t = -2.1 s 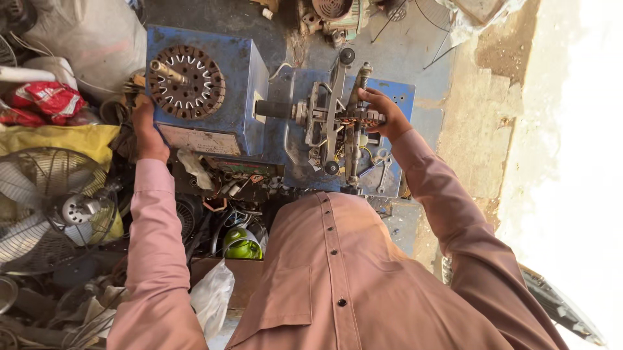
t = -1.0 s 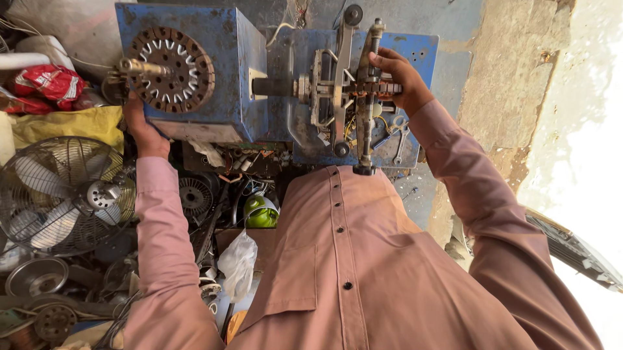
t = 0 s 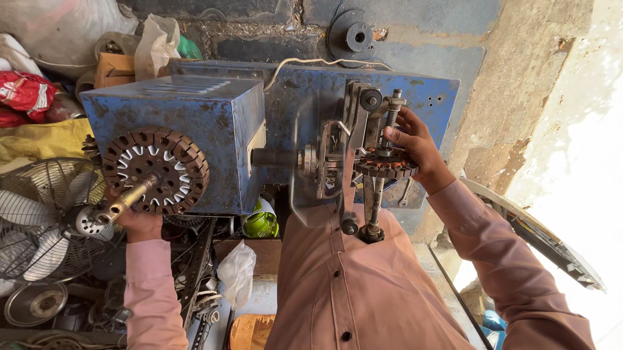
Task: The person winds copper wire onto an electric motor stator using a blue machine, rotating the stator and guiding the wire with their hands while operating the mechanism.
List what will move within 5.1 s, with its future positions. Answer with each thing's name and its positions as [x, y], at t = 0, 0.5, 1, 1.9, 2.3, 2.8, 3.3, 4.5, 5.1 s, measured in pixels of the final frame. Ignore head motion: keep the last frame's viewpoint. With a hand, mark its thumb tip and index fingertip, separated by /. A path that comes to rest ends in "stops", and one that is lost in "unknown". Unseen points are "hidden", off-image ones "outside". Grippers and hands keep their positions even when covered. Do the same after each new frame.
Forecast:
copper-wound motor stator: [385, 164] [380, 166] [376, 155] [376, 149] [376, 150] [379, 151] stops
left hand: [116, 191]/[126, 171] [119, 190]/[124, 172] [114, 177]/[127, 168] [110, 175]/[118, 157] [107, 189]/[117, 162] [109, 190]/[120, 164] [107, 187]/[121, 162] [108, 189]/[123, 166] [109, 183]/[118, 164]

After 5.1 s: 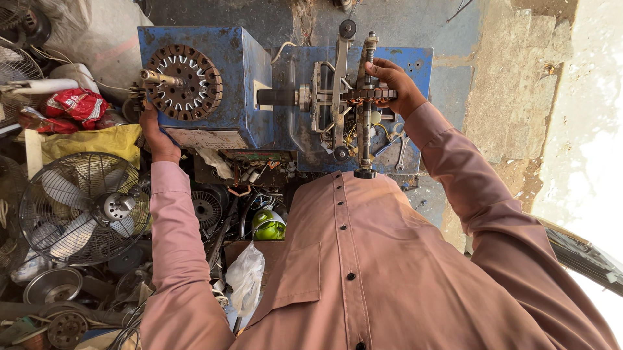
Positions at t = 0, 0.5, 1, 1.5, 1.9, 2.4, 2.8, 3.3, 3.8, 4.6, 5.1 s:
copper-wound motor stator: [371, 95] [371, 95] [371, 95] [371, 94] [377, 94] [390, 92] [387, 86] [388, 85] [382, 84] [388, 91] [385, 98]
left hand: [148, 108]/[157, 101] [147, 107]/[160, 98] [146, 107]/[157, 100] [147, 107]/[157, 102] [149, 106]/[145, 102] [337, 88]/[348, 73] [369, 89]/[365, 95] [378, 98]/[375, 100] [370, 111]/[377, 100] [372, 73]/[365, 74] [372, 51]/[367, 60]
right hand: [369, 62]/[366, 61] [369, 63]/[365, 62] [368, 63]/[366, 61] [381, 57]/[377, 60] [365, 110]/[400, 78] [397, 103]/[424, 81] [396, 88]/[396, 79] [409, 84]/[404, 68] [401, 80]/[389, 77] [370, 119]/[378, 100] [416, 94]/[406, 92]

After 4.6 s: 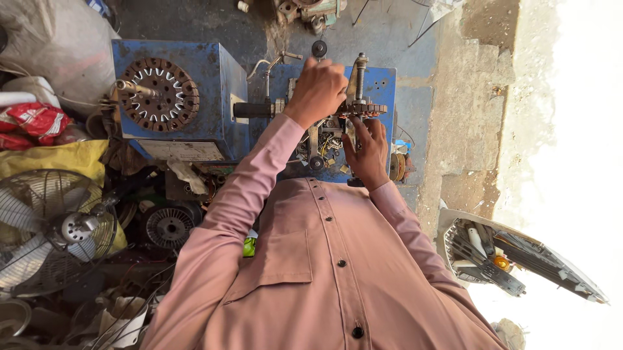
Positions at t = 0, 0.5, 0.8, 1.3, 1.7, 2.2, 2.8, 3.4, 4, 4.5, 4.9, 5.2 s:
copper-wound motor stator: [361, 110] [359, 116] [366, 110] [351, 111] [344, 117] [341, 112] stops
left hand: [346, 93]/[339, 93] [345, 72]/[341, 81] [343, 66]/[343, 72] [340, 58]/[339, 54] [349, 60]/[344, 57] [221, 115]/[218, 105] [121, 117]/[131, 107] [128, 163]/[117, 163] [272, 169]/[277, 170] [245, 170]/[248, 172] [114, 135]/[125, 122] [120, 122]/[132, 109]
right hand: [345, 136]/[352, 117] [387, 112]/[378, 111] [373, 116]/[374, 116] [370, 98]/[365, 95] [353, 109]/[340, 107] [372, 79]/[354, 79] [359, 74]/[345, 82] [359, 74]/[346, 81] [356, 72]/[343, 79] [354, 72]/[341, 78] [352, 73]/[341, 79] [351, 75]/[339, 82]

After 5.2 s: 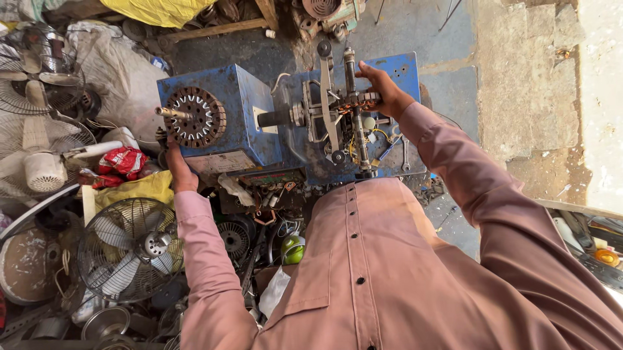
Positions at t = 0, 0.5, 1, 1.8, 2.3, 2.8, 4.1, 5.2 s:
left hand: [168, 141]/[177, 130] [170, 137]/[177, 127] [169, 135]/[176, 125] [168, 140]/[176, 130] [170, 140]/[178, 131] [170, 139]/[179, 132] [171, 139]/[179, 138] [168, 153]/[179, 145]
right hand: [362, 63]/[354, 75] [380, 57]/[357, 73] [366, 77]/[356, 75] [350, 88]/[355, 70] [349, 90]/[352, 73] [351, 89]/[354, 72] [350, 85]/[353, 72] [347, 85]/[350, 71]

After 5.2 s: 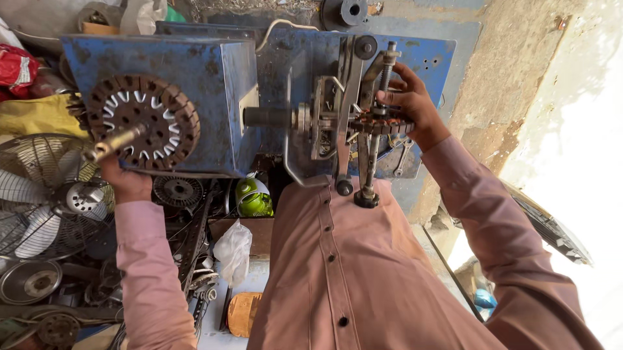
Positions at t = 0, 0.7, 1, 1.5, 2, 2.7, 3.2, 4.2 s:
copper-wound motor stator: [381, 124] [377, 123] [379, 122] [376, 109] [376, 109] [376, 107] [378, 107] [379, 116]
left hand: [105, 147]/[118, 126] [104, 145]/[109, 123] [102, 139]/[107, 119] [98, 132]/[108, 114] [97, 134]/[107, 114] [97, 133]/[108, 115] [96, 135]/[106, 110] [102, 137]/[112, 121]

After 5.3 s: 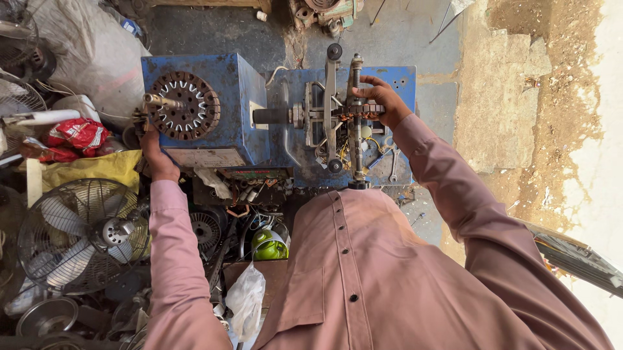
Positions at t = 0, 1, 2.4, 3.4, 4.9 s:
left hand: [151, 131]/[158, 118] [148, 128]/[156, 115] [145, 128]/[156, 120] [147, 128]/[158, 121] [289, 125]/[283, 117]
right hand: [355, 90]/[355, 78] [354, 89]/[356, 77] [354, 89]/[356, 77] [353, 88]/[356, 77] [348, 126]/[372, 111]

